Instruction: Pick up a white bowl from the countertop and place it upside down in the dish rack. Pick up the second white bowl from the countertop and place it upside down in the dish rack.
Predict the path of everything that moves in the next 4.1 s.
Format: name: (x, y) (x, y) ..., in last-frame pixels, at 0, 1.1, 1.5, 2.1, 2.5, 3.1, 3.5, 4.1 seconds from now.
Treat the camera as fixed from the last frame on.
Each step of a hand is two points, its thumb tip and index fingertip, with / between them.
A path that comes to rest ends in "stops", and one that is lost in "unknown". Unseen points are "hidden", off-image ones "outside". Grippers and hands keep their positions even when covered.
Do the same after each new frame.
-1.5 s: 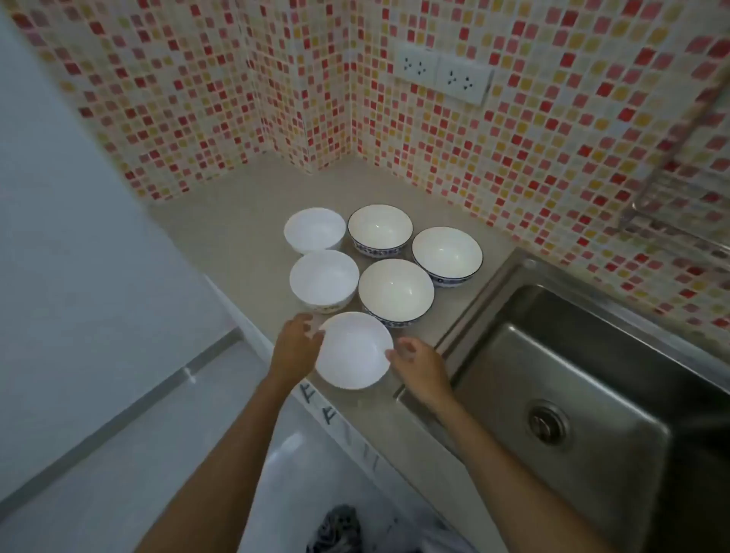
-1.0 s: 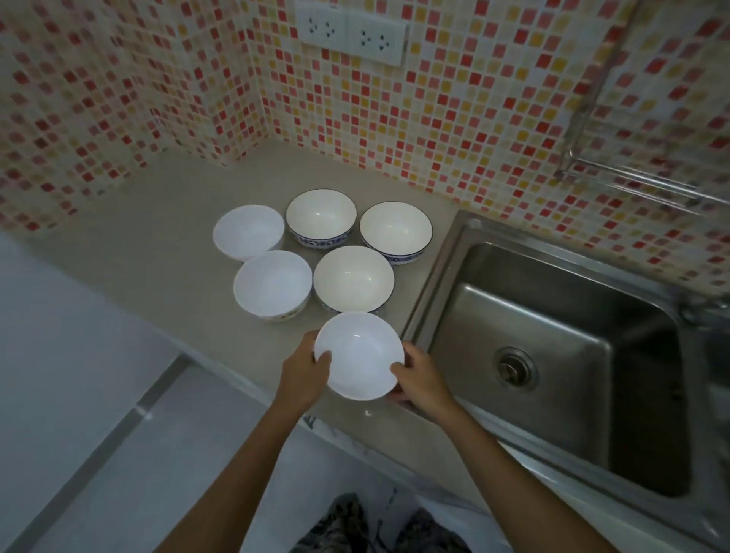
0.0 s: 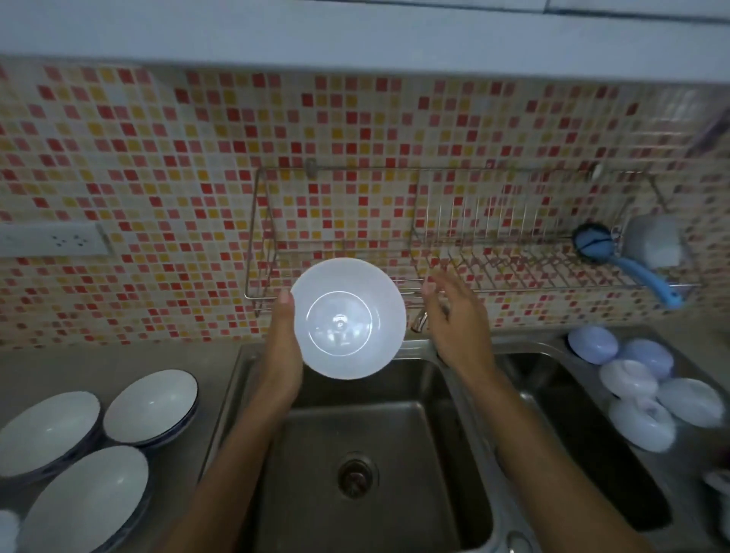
white bowl with colorful print: (348, 318) (384, 265) (381, 269) (384, 259) stops
white bowl with colorful print: (7, 532) (7, 532) (7, 532) (7, 532) (7, 532) (7, 532) (7, 532) outside
left hand: (285, 297)/(308, 289) (405, 289)/(403, 245) (393, 276)/(391, 253) (391, 275)/(390, 251) (362, 317)/(356, 283) outside outside outside
right hand: (425, 288)/(430, 271) (425, 292)/(430, 274) (426, 290)/(431, 276) (426, 290)/(431, 276) (397, 330)/(415, 298) (21, 545)/(45, 479) outside (11, 497)/(10, 470)

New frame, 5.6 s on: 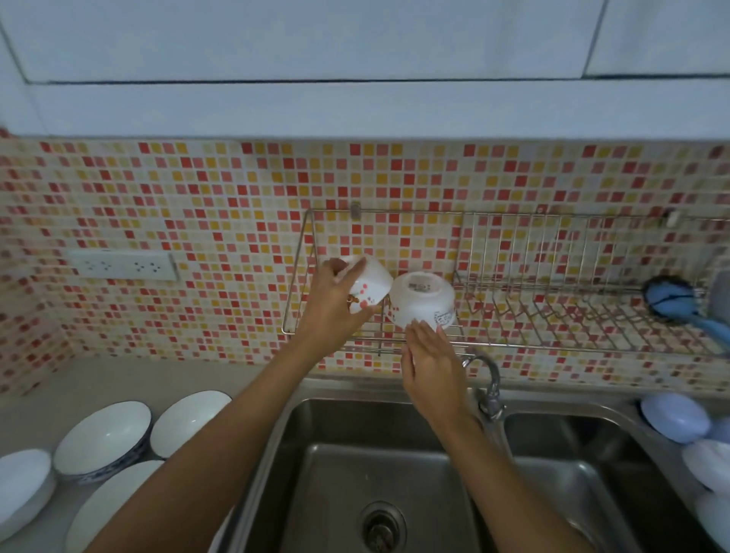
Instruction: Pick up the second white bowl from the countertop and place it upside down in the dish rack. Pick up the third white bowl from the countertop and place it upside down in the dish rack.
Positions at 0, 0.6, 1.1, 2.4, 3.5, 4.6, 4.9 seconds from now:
white bowl with colorful print: (363, 284) (350, 308) (350, 299) stops
white bowl with colorful print: (23, 490) (23, 490) (23, 490) (23, 490) (28, 489) (327, 335) (385, 292)
left hand: (376, 306)/(360, 258) (372, 329)/(373, 295) (359, 326)/(352, 309) (111, 434)/(110, 405) outside (270, 317)/(286, 315) (360, 268)/(357, 257)
right hand: (408, 347)/(409, 332) (407, 349)/(411, 331) (407, 352)/(412, 328) (158, 483)/(173, 444) (14, 505)/(25, 504) (420, 333)/(421, 325) (441, 340)/(443, 337)

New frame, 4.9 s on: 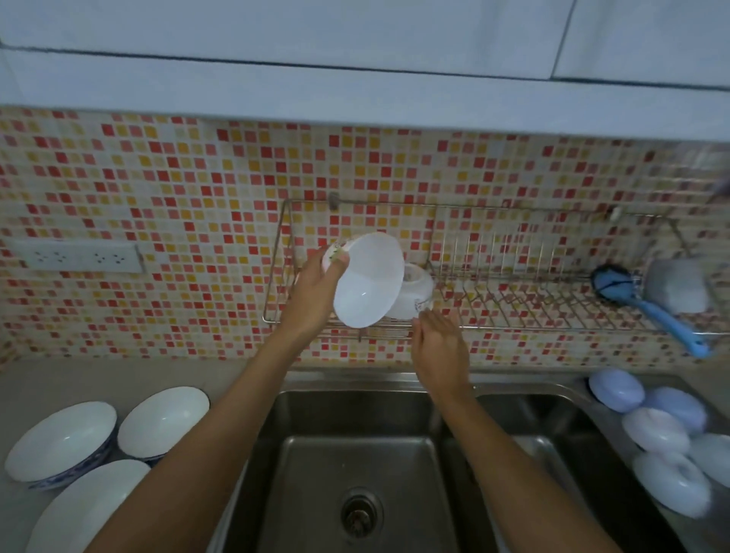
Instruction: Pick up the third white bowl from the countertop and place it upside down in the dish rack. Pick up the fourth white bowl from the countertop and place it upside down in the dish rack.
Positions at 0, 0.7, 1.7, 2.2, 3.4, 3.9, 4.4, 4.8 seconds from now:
white bowl with colorful print: (365, 279) (402, 273) (403, 285) stops
white bowl with blue pattern: (86, 507) (86, 507) (86, 507) (86, 507) (118, 520) (250, 441) (314, 373) (321, 295)
left hand: (346, 253)/(341, 244) (408, 303)/(413, 254) (372, 285)/(369, 272) (336, 345)/(329, 310) (58, 547)/(72, 528) (208, 412)/(219, 416) (271, 348)/(288, 344) (265, 262)/(287, 260)
right hand: (419, 324)/(421, 322) (419, 327)/(425, 313) (417, 335)/(422, 315) (366, 400)/(383, 359) (158, 526)/(171, 493) (289, 453)/(296, 423) (370, 336)/(362, 358) (386, 304)/(398, 288)

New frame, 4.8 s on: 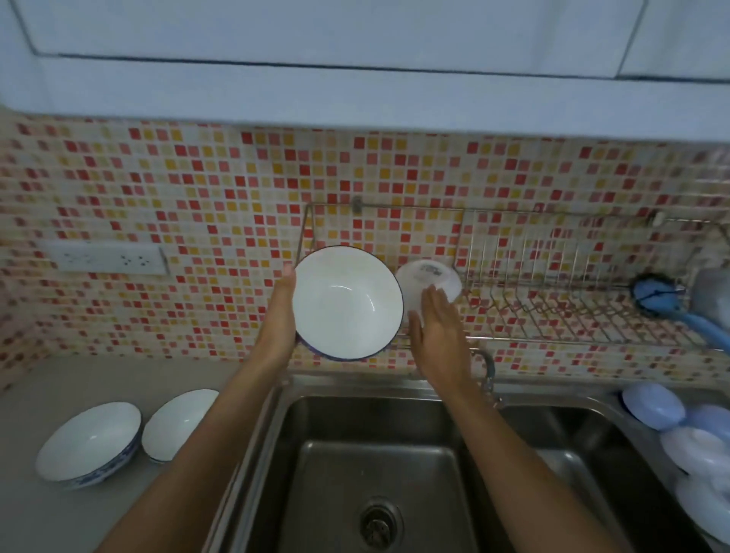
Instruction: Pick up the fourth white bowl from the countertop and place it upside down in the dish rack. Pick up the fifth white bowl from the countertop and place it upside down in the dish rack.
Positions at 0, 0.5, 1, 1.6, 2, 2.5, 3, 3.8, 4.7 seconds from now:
white bowl with blue pattern: (347, 303) (364, 246) (373, 254) (349, 280) (350, 289) (349, 291) stops
white bowl with blue pattern: (180, 424) (180, 424) (180, 424) (180, 424) (180, 424) (180, 424) (180, 424) (180, 424) (206, 437)
left hand: (291, 270)/(312, 268) (344, 210)/(339, 194) (391, 271)/(389, 238) (368, 307)/(372, 264) (367, 321)/(371, 275) (366, 308)/(365, 278) (333, 354)/(334, 320) (163, 442)/(175, 452) (170, 422)/(186, 426)
right hand: (412, 312)/(424, 296) (417, 327)/(424, 311) (416, 327)/(422, 310) (417, 327)/(423, 309) (416, 328)/(423, 309) (416, 328)/(421, 313) (407, 362)/(428, 326) (202, 442)/(228, 421) (228, 468)/(228, 456)

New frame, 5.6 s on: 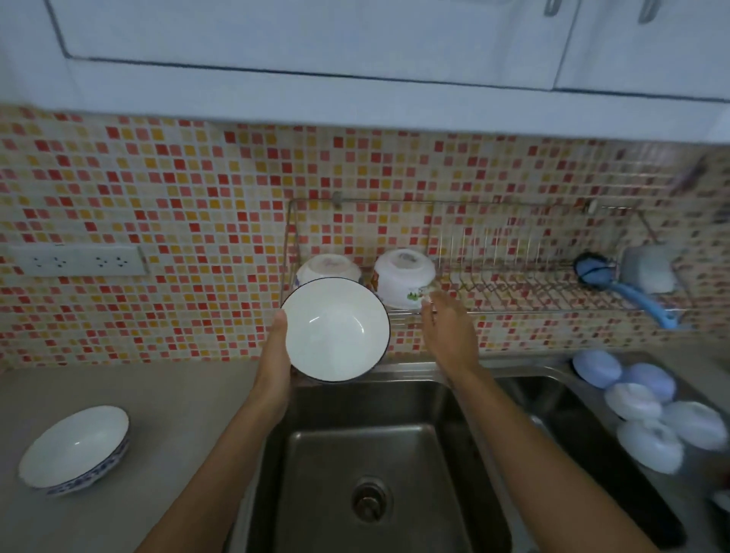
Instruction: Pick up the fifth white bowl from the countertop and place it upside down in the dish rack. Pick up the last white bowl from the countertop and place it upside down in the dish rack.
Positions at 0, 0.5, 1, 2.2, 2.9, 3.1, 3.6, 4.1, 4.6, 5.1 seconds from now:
white bowl with blue pattern: (335, 330) (374, 252) (407, 223) (407, 276) stops
white bowl with blue pattern: (75, 449) (75, 449) (75, 449) (75, 449) (75, 449) (75, 449) (75, 449) (79, 446) (93, 444) (165, 359)
left hand: (280, 306)/(301, 302) (335, 230)/(338, 233) (420, 221)/(402, 188) (415, 308)/(410, 255) (341, 349)/(365, 306) (305, 355)/(321, 317) (60, 430)/(49, 402) (35, 481)/(26, 474) (47, 463)/(47, 462) (101, 345)/(135, 339)
right hand: (427, 303)/(424, 301) (430, 321)/(434, 304) (430, 317)/(432, 304) (430, 318)/(430, 304) (404, 341)/(429, 302) (353, 364)/(382, 316) (135, 445)/(151, 397) (87, 455)/(127, 447) (113, 456)/(123, 458) (197, 371)/(198, 370)

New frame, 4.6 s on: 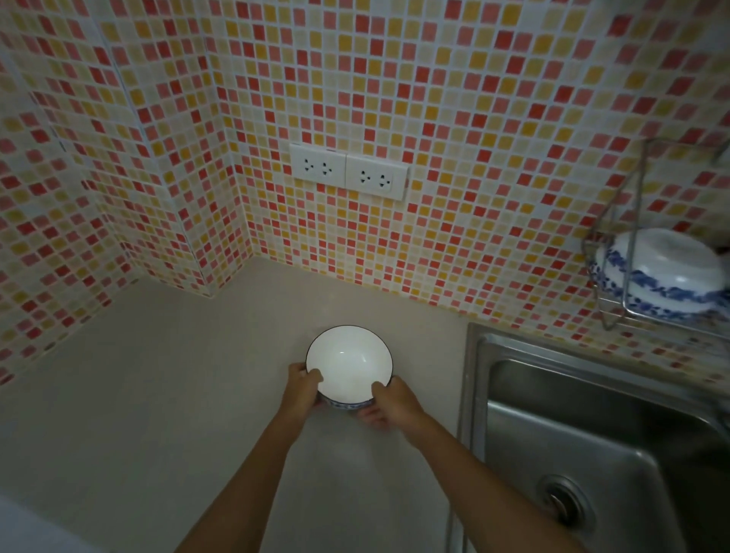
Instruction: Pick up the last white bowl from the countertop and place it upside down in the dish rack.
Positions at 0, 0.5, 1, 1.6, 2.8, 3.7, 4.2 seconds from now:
white bowl with blue pattern: (349, 366) (477, 327) (677, 288) outside (722, 271) (720, 274) outside
left hand: (323, 375)/(313, 368) (428, 295)/(440, 291) (625, 246)/(616, 243) outside outside (722, 311)/outside outside/(699, 296)
right hand: (373, 389)/(369, 387) (521, 356)/(509, 350) outside outside outside outside outside

